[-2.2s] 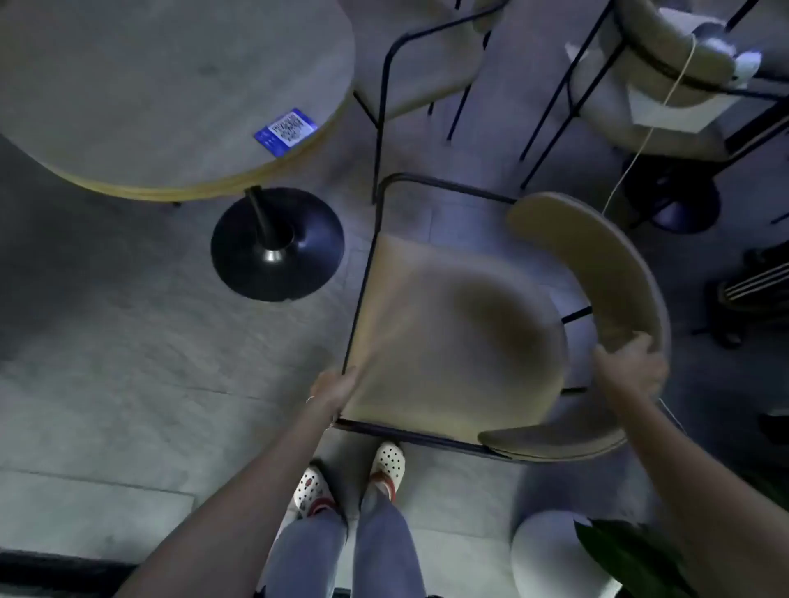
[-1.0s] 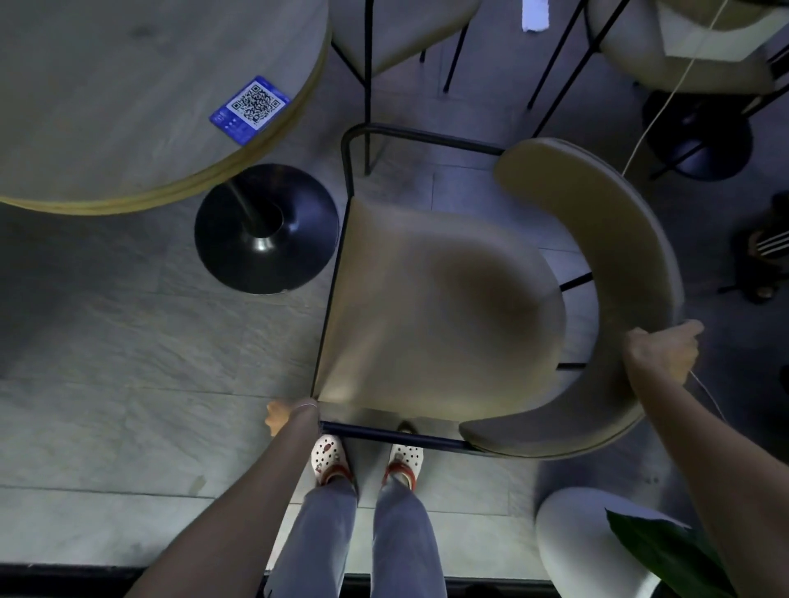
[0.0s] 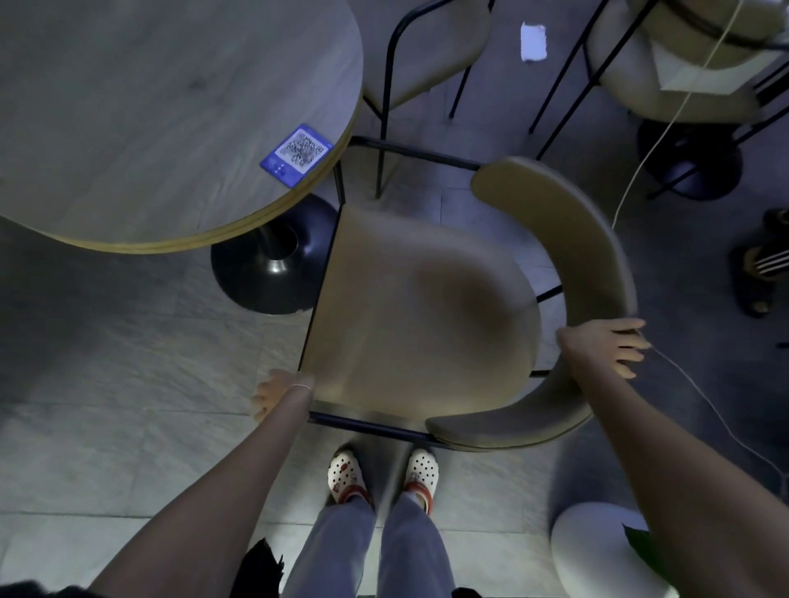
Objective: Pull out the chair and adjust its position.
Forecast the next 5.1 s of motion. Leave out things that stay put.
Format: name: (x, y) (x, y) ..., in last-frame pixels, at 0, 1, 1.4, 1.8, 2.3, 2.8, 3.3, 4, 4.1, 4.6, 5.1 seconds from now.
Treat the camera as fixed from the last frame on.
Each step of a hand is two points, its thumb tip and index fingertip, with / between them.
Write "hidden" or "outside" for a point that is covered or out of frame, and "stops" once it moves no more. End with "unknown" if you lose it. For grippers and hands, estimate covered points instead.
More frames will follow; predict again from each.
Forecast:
beige armchair with black frame: (438, 321) (413, 314) stops
beige armchair with black frame: (422, 43) (422, 43) (422, 43) (422, 43) (422, 43) (422, 43) (422, 43) (422, 43) (401, 37) (397, 52) (377, 65)
left hand: (303, 378)/(283, 384) (615, 135)/(531, 143) (604, 43)/(529, 74) outside/(546, 4) outside outside outside outside outside outside outside
right hand: (570, 336)/(642, 322) (649, 157)/(654, 81) (642, 59)/outside outside outside outside outside outside outside outside outside

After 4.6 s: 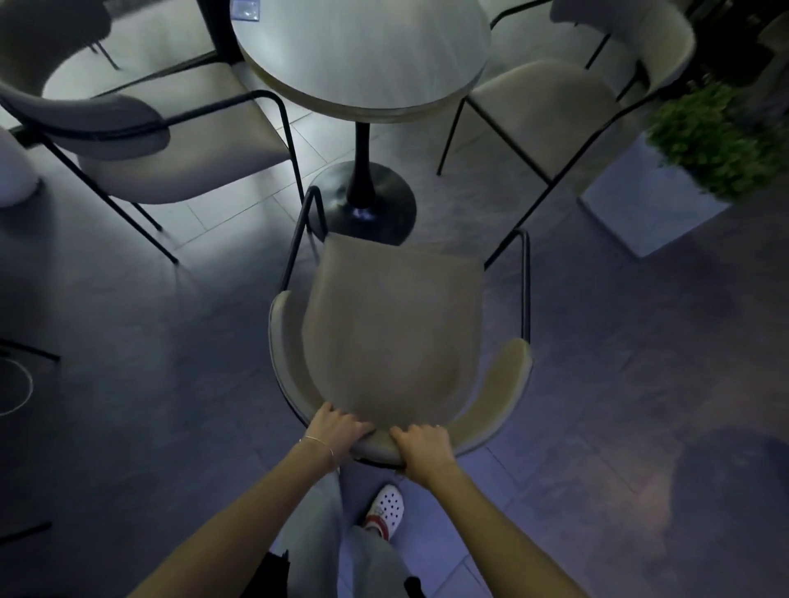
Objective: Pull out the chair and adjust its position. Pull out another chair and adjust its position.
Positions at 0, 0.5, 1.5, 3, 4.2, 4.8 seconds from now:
beige armchair with black frame: (394, 335) (395, 304) (398, 280) (430, 217) stops
beige armchair with black frame: (557, 105) (557, 105) (557, 105) (557, 105) (578, 86) (570, 91)
left hand: (355, 443)/(368, 420) (362, 385)/(369, 370) (372, 352)/(376, 330) (714, 98)/(678, 96) (700, 54)/(676, 63) (682, 63)/(669, 60)
right hand: (400, 466)/(400, 428) (407, 400)/(406, 375) (395, 365)/(406, 342) (746, 112)/(735, 98) (695, 21)/(698, 2) (676, 22)/(676, 16)

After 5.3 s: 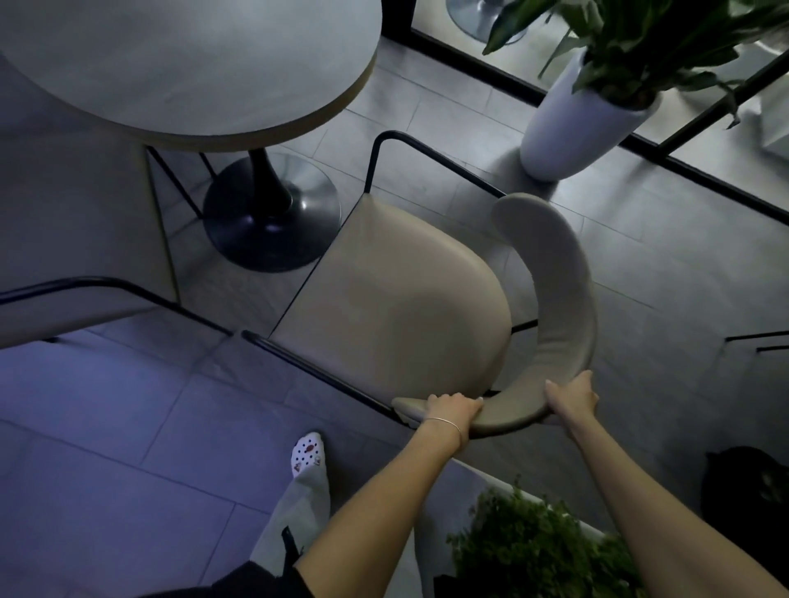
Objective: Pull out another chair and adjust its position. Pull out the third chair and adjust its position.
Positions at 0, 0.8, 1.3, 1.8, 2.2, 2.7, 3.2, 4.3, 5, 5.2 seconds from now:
beige armchair with black frame: (417, 306) (389, 276) (396, 277) (414, 278) (411, 280) (409, 275) (402, 262) (387, 259) stops
left hand: (456, 429)/(477, 395) (449, 375)/(431, 344) (309, 274)/(256, 274) (367, 344)/(303, 359) (362, 359)/(301, 353) (351, 341)/(287, 323) (325, 300)/(266, 267) (340, 247)/(288, 224) (468, 94)/(415, 79) (487, 64)/(438, 50)
right hand: (547, 387)/(575, 380) (494, 339)/(541, 312) (449, 230)/(462, 188) (497, 191)/(494, 157) (490, 190)/(478, 158) (499, 186)/(490, 161) (502, 178)/(498, 155) (469, 183)/(465, 149) (507, 65)/(489, 32) (521, 40)/(499, 12)

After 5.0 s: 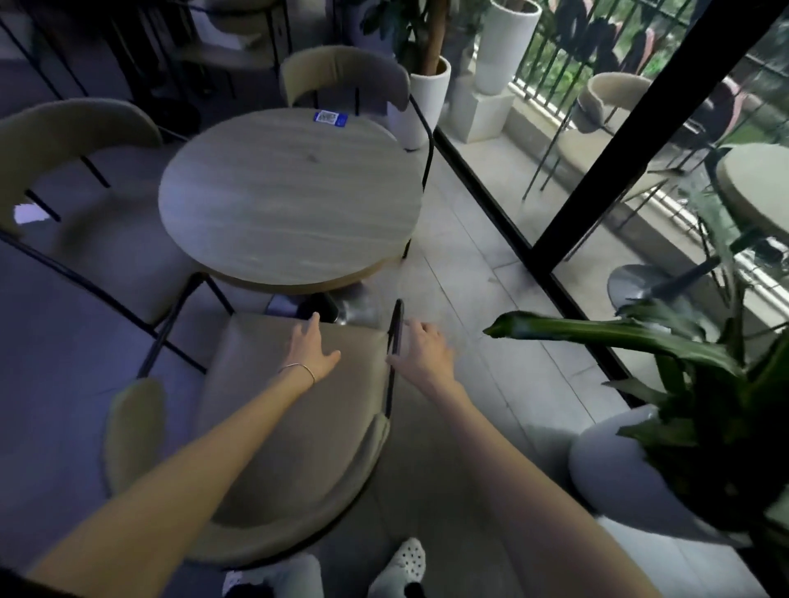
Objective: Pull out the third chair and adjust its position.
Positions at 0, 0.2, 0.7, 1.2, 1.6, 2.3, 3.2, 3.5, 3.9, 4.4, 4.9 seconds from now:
beige armchair with black frame: (348, 99) (348, 99) (348, 99) (348, 99) (348, 99) (348, 99) (348, 99) (348, 99) (348, 99) (360, 96) (366, 98)
left hand: (338, 352)/(312, 312) (377, 342)/(350, 306) (414, 253)/(384, 228) (418, 177)/(387, 164) (431, 121)/(403, 113) (411, 80)/(385, 80) (377, 63)/(364, 76) (374, 72)/(369, 89) (387, 85)/(394, 103) (404, 93)/(418, 102) (413, 101)/(425, 112)
right hand: (389, 356)/(407, 321) (420, 346)/(431, 313) (448, 259)/(453, 232) (443, 182)/(444, 166) (458, 121)/(453, 107) (435, 47)/(427, 43) (371, 42)/(354, 42) (347, 41)/(328, 44) (306, 55)/(283, 52) (297, 69)/(285, 68) (308, 67)/(297, 65)

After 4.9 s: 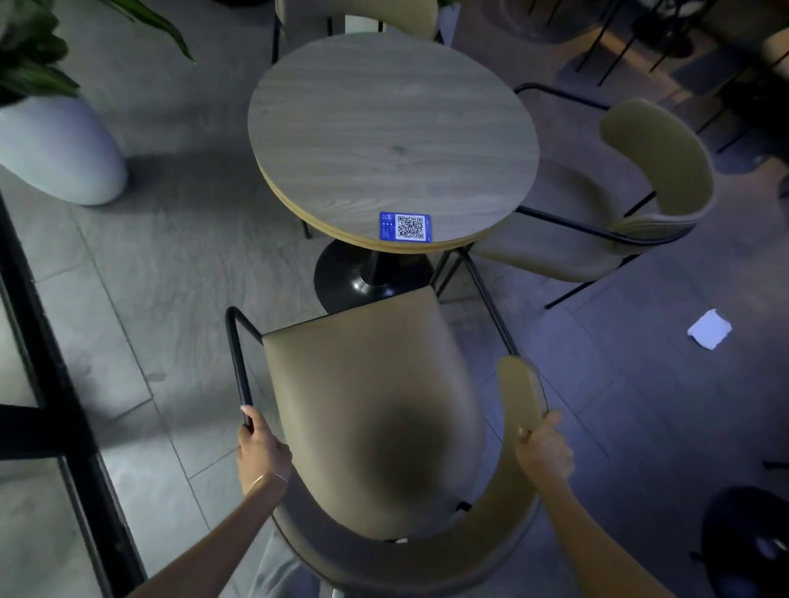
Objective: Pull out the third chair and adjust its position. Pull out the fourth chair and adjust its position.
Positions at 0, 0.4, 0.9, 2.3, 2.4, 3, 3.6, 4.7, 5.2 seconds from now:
beige armchair with black frame: (382, 425) (357, 387) (348, 356) (489, 292) stops
beige armchair with black frame: (577, 216) (577, 216) (577, 216) (577, 216) (577, 216) (577, 216) (577, 216) (574, 214) (560, 222)
left hand: (273, 445)/(243, 406) (243, 359)/(229, 319) (242, 299)/(235, 262) (473, 305)/(449, 255) (535, 300)/(504, 250) (699, 221)/(657, 190) (756, 156)/(714, 140) (663, 202)/(639, 200) (650, 210)/(640, 223)
right hand: (524, 431)/(545, 425) (477, 419)/(499, 420) (444, 394)/(467, 398) (566, 324)/(615, 292) (623, 320)/(667, 286) (756, 231)/(778, 206) outside (671, 128)/(662, 103) (653, 124)/(648, 111)

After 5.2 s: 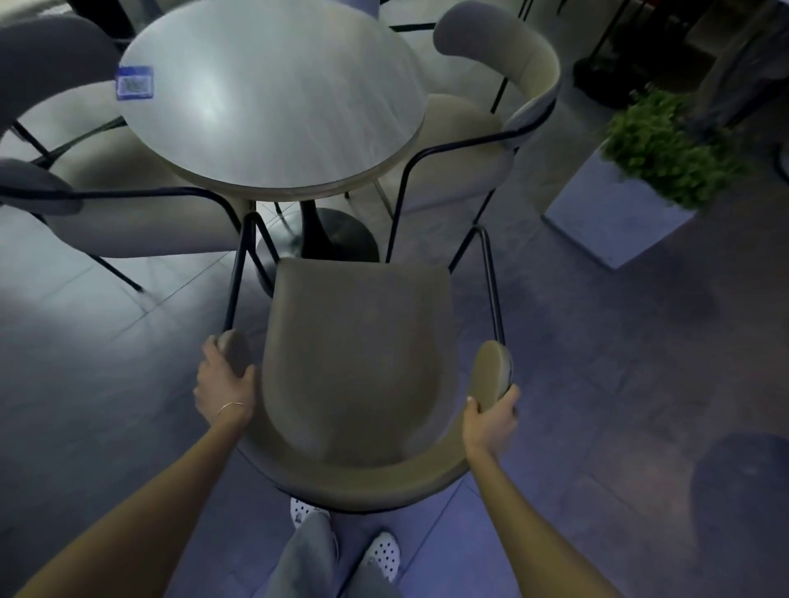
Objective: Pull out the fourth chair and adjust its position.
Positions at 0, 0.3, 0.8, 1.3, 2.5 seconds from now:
beige armchair with black frame: (362, 372) (367, 366) (383, 347) (393, 337) (368, 335)
left hand: (251, 368)/(212, 341) (250, 367)/(223, 346) (293, 354)/(260, 337) (318, 345)/(281, 331) (271, 331)/(249, 320)
right hand: (474, 402)/(505, 394) (480, 394)/(508, 382) (506, 345)/(531, 331) (516, 318)/(540, 303) (481, 300)/(503, 292)

